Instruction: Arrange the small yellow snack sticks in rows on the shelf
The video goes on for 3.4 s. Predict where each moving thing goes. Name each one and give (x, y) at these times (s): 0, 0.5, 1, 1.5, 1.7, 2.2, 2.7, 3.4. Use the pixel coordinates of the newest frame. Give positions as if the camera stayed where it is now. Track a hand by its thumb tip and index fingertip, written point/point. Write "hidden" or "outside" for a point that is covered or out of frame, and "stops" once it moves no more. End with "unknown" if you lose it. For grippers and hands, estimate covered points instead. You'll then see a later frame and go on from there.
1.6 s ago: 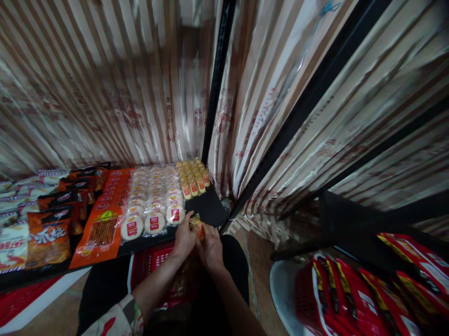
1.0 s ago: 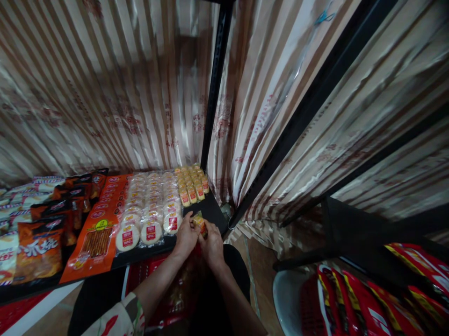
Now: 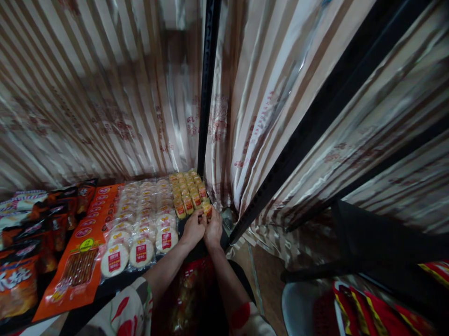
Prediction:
small yellow snack stick: (206, 207) (207, 204) (205, 199) stops
left hand: (204, 219)/(205, 212) (197, 215)/(199, 204) (196, 216)/(199, 204) stops
right hand: (207, 217)/(211, 206) (207, 211)/(214, 201) (205, 205)/(210, 195) (207, 205)/(208, 198) (206, 205)/(207, 199) (205, 205)/(206, 196) (206, 205)/(204, 199) (206, 206)/(203, 201)

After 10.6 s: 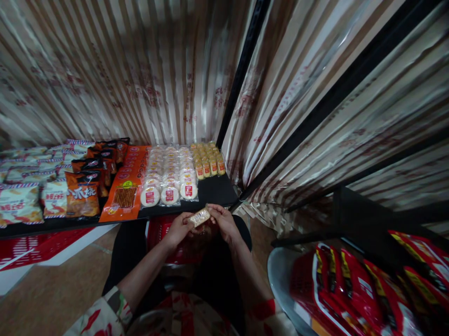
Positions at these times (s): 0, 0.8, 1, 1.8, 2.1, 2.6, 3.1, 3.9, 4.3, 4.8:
small yellow snack stick: (200, 217) (207, 209) (209, 207) (210, 205) (209, 206) (209, 207) (208, 203) (208, 192) (207, 183) (205, 177)
left hand: (195, 224)/(196, 217) (205, 220)/(203, 207) (205, 217)/(204, 206) (208, 209)/(208, 210) (204, 208)/(206, 211) (203, 201)/(207, 209) (208, 202)/(203, 196) (206, 191)/(206, 188) (202, 188)/(203, 180) (202, 181)/(206, 176)
right hand: (207, 208)/(208, 207) (215, 199)/(215, 198) (217, 196)/(216, 197) (218, 195)/(216, 201) (216, 198)/(214, 199) (218, 200)/(217, 204) (219, 205)/(219, 204) (210, 200)/(210, 192) (207, 188)/(210, 184) (205, 182)/(208, 177)

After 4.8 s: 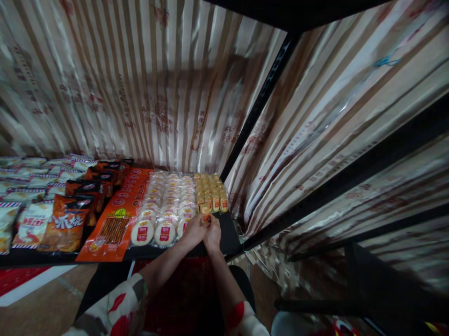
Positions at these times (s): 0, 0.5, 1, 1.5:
left hand: (203, 222)/(207, 216) (203, 221)/(209, 218) (203, 223)/(209, 220) (201, 230)/(210, 229)

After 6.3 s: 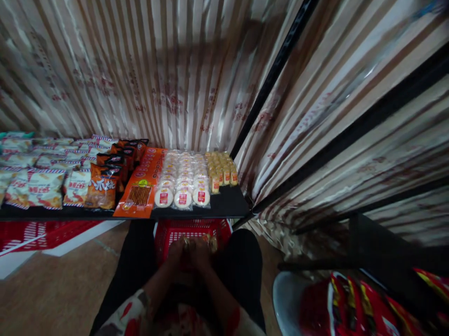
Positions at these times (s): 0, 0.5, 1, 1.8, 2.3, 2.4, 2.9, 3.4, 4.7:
small yellow snack stick: (187, 241) (188, 240) (188, 239) (192, 238) (196, 241) (197, 242) (203, 242) (207, 246) (215, 232)
right hand: (194, 244)/(189, 244) (192, 244)/(194, 237) (193, 240)/(194, 234) (199, 237)/(200, 234) (203, 242)/(205, 238) (205, 243)/(207, 240) (213, 247)/(213, 245) (217, 254)/(213, 253) (216, 241)/(216, 230)

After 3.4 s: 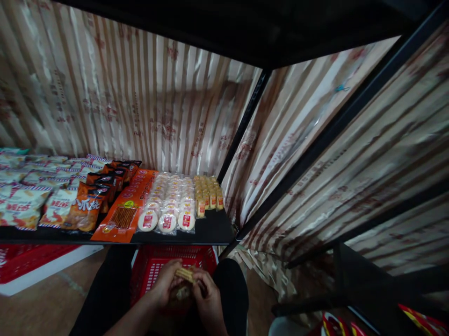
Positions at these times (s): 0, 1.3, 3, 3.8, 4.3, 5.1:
small yellow snack stick: (185, 274) (196, 258) (212, 224) (212, 212) (213, 215) (207, 224)
left hand: (183, 264)/(181, 262) (191, 258)/(198, 247) (211, 231)/(211, 225) (212, 217)/(213, 215) (212, 219)/(206, 211) (203, 225)/(199, 220)
right hand: (194, 283)/(191, 281) (196, 268)/(197, 255) (212, 229)/(215, 223) (212, 216)/(215, 212) (213, 220)/(216, 213) (211, 230)/(214, 220)

